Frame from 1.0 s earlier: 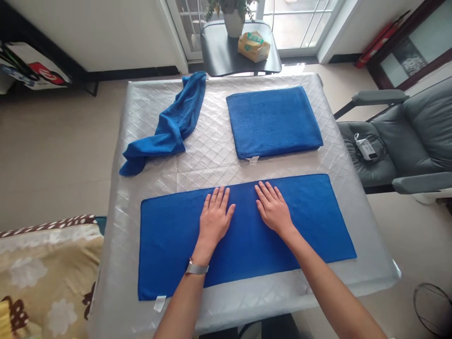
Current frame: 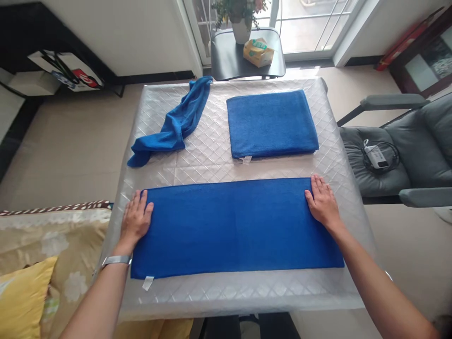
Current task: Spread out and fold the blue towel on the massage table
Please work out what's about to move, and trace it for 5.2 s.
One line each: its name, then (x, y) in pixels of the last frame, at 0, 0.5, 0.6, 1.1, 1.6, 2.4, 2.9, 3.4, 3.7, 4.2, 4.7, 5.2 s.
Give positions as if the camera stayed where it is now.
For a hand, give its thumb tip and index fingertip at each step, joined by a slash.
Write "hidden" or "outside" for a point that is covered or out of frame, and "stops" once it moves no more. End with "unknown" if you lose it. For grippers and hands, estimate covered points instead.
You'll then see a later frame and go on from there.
left hand: (151, 202)/(146, 189) (236, 202)/(236, 186) (237, 201)/(236, 185) (159, 205)/(153, 190) (199, 216)/(196, 197) (161, 209)/(153, 195) (231, 203)/(231, 188) (183, 200)/(178, 186) (156, 202)/(147, 189) (232, 203)/(230, 186) (182, 203)/(175, 189) (171, 210)/(167, 194)
right hand: (307, 191)/(313, 174) (240, 203)/(237, 186) (239, 201)/(237, 184) (305, 191)/(311, 176) (265, 210)/(265, 190) (311, 192)/(317, 175) (238, 204)/(234, 188) (289, 195)/(291, 178) (309, 191)/(315, 175) (247, 204)/(243, 186) (289, 194)/(293, 178) (297, 203)/(302, 183)

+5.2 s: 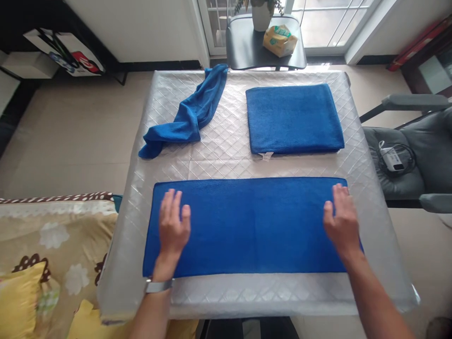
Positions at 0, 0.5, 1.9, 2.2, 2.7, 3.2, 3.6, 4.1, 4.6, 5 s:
left hand: (189, 207)/(183, 190) (232, 225)/(223, 206) (268, 264)/(255, 233) (268, 261)/(254, 231) (253, 270)/(249, 229) (251, 263)/(248, 229) (249, 252)/(256, 228) (225, 254)/(232, 222) (144, 253)/(159, 224) (138, 245)/(140, 225)
right hand: (322, 204)/(330, 183) (270, 222)/(274, 202) (257, 249)/(254, 228) (258, 248)/(256, 227) (259, 266)/(256, 223) (258, 258)/(255, 221) (257, 250)/(255, 219) (279, 244)/(273, 217) (341, 242)/(336, 218) (357, 241)/(360, 221)

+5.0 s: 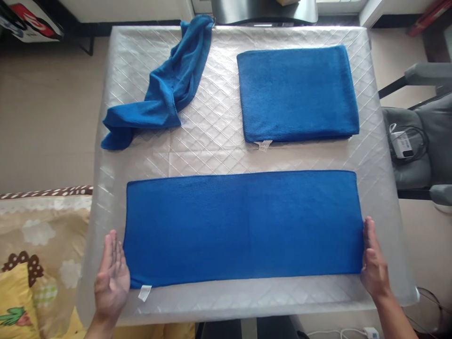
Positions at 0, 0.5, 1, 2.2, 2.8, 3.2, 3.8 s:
left hand: (107, 262)/(112, 234) (122, 291)/(129, 243) (243, 237)/(247, 192) (54, 226)/(124, 191) (180, 185)/(217, 160) (207, 171)/(232, 156) (136, 186)/(169, 168)
right hand: (367, 246)/(371, 222) (367, 258)/(359, 224) (256, 234)/(251, 190) (412, 198)/(371, 180) (306, 177)/(273, 159) (285, 169)/(257, 155) (336, 172)/(309, 156)

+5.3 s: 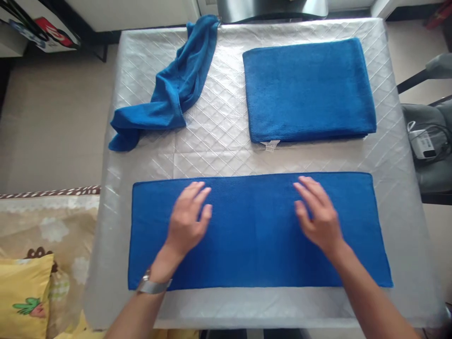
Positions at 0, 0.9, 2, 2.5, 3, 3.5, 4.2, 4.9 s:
left hand: (209, 207)/(212, 189) (160, 200)/(154, 179) (158, 199)/(154, 180) (159, 198)/(153, 180) (157, 199)/(152, 179) (157, 197)/(153, 177) stops
right hand: (299, 203)/(294, 184) (353, 191)/(363, 169) stops

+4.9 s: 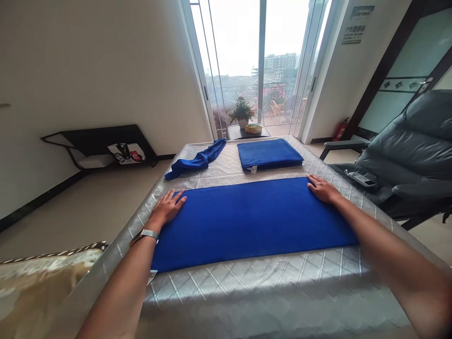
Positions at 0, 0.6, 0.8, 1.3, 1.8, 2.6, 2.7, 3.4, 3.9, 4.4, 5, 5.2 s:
left hand: (184, 200)/(182, 192) (243, 187)/(242, 184) (249, 191)/(247, 186) (245, 196)/(240, 187) (193, 197)/(190, 191) (183, 196)/(178, 191) (182, 196)/(178, 191) (205, 199)/(217, 194) (248, 196)/(246, 188) (227, 195)/(224, 188) (188, 197)/(186, 192) (180, 198)/(177, 193)
right hand: (308, 185)/(307, 177) (251, 191)/(249, 184) (249, 193)/(247, 185) (253, 193)/(253, 185) (306, 185)/(307, 179) (306, 185)/(308, 178) (306, 184)/(309, 178) (289, 192)/(278, 182) (249, 196)/(245, 186) (268, 192)/(269, 183) (302, 184)/(307, 178) (302, 184)/(306, 178)

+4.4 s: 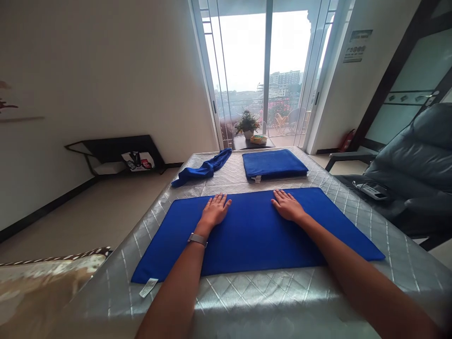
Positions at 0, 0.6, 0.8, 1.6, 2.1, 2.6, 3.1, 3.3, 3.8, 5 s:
left hand: (231, 201)/(228, 195) (192, 203)/(191, 198) (184, 204)/(181, 199) (257, 219)/(252, 205) (257, 223)/(249, 209) (258, 222)/(249, 208) (250, 223)/(237, 209) (208, 228)/(197, 216) (180, 232)/(169, 221) (180, 231)/(170, 221)
right hand: (272, 200)/(273, 191) (307, 193)/(312, 187) (307, 193)/(311, 187) (250, 223)/(246, 208) (254, 223)/(255, 208) (256, 222)/(256, 208) (260, 222)/(263, 207) (295, 221)/(296, 207) (325, 220)/(325, 207) (286, 233)/(288, 216)

